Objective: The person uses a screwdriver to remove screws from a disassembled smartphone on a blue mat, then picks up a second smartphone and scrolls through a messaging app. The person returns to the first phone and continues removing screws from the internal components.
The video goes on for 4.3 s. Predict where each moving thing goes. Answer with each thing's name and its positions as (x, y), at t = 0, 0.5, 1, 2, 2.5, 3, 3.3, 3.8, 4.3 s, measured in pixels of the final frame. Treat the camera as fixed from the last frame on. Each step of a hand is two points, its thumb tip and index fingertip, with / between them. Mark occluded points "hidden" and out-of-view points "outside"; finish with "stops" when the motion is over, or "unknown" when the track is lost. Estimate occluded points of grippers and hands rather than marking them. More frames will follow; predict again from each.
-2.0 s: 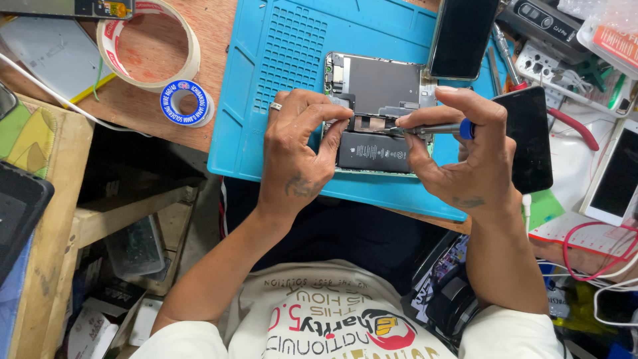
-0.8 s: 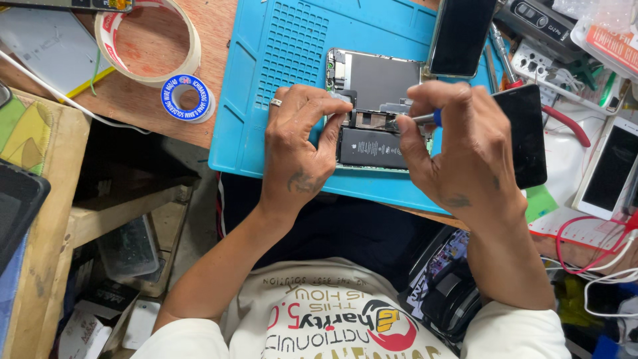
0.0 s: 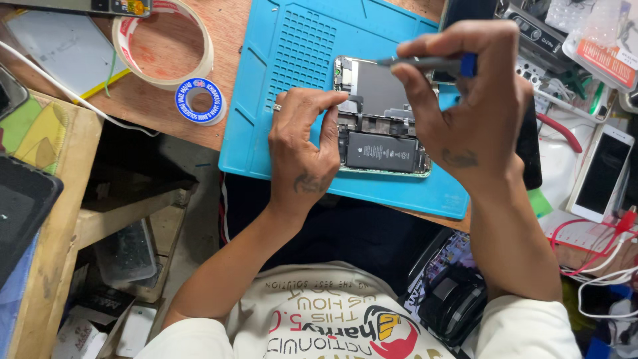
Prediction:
silver screwdriver with blue cap: (431, 63) hidden hidden (417, 85) (425, 86) (424, 91) (424, 92) (426, 93) (460, 99)
left hand: (337, 107)/(343, 98) (331, 111)/(337, 92) (332, 108)/(334, 92) (348, 107)/(339, 91) (346, 105)/(337, 100) (348, 108)/(340, 103) (348, 107)/(340, 102) (350, 109)/(341, 102) (338, 102)/(339, 88)

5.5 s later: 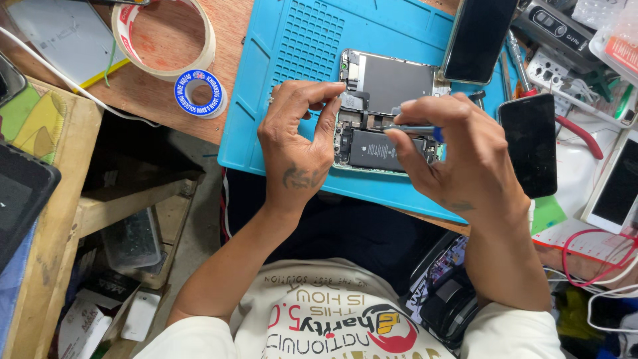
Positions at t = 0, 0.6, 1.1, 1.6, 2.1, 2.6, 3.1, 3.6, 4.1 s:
silver screwdriver with blue cap: (417, 130) (416, 122) (414, 121) (419, 123) (421, 114) (420, 13) outside (417, 4) (417, 4)
left hand: (338, 100)/(341, 87) (338, 100)/(340, 88) (337, 100)/(340, 88) (338, 101)/(340, 89) (336, 102)/(340, 90) (329, 102)/(334, 85) (334, 105)/(329, 76) (335, 104)/(333, 72) (346, 94)/(324, 55)
right hand: (391, 134)/(418, 109) (396, 120)/(410, 102) (388, 122)/(407, 98) (388, 120)/(404, 96) (406, 113)/(436, 87) (435, 35)/(441, 37) (404, 22)/(406, 15) (396, 102)/(408, 63) (393, 112)/(401, 65)

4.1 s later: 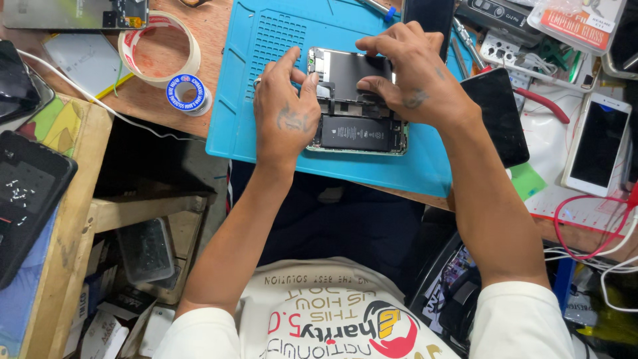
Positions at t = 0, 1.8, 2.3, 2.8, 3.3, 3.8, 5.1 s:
black smartphone in clear case: (429, 14) (424, 20) (427, 16) (431, 12) (434, 8) (427, 0) (430, 2)
left hand: (314, 76)/(294, 47) (307, 76)/(303, 58) (309, 74)/(302, 51) (365, 3)/outside outside outside outside
right hand: (359, 88)/(358, 47) (402, 22)/outside unknown

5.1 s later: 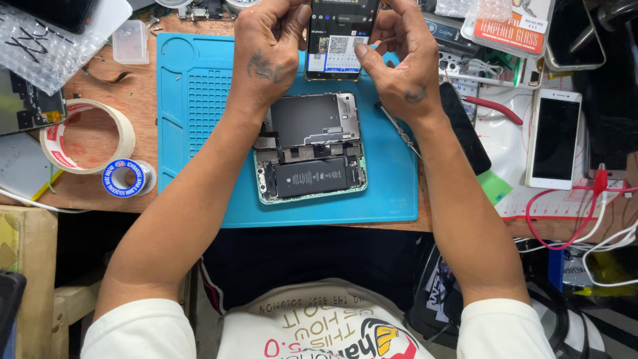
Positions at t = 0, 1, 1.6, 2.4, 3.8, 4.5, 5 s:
left hand: (311, 6)/(319, 5) (311, 4)/(318, 12) (302, 6)/(310, 25) (308, 9)/(317, 18) (305, 9)/(313, 24) (308, 9)/(316, 12) (307, 10)/(315, 19)
right hand: (356, 49)/outside outside/(378, 6) (357, 65)/outside (379, 23)/(379, 20) (339, 79)/outside (363, 34)/(373, 19) (357, 43)/(369, 22)

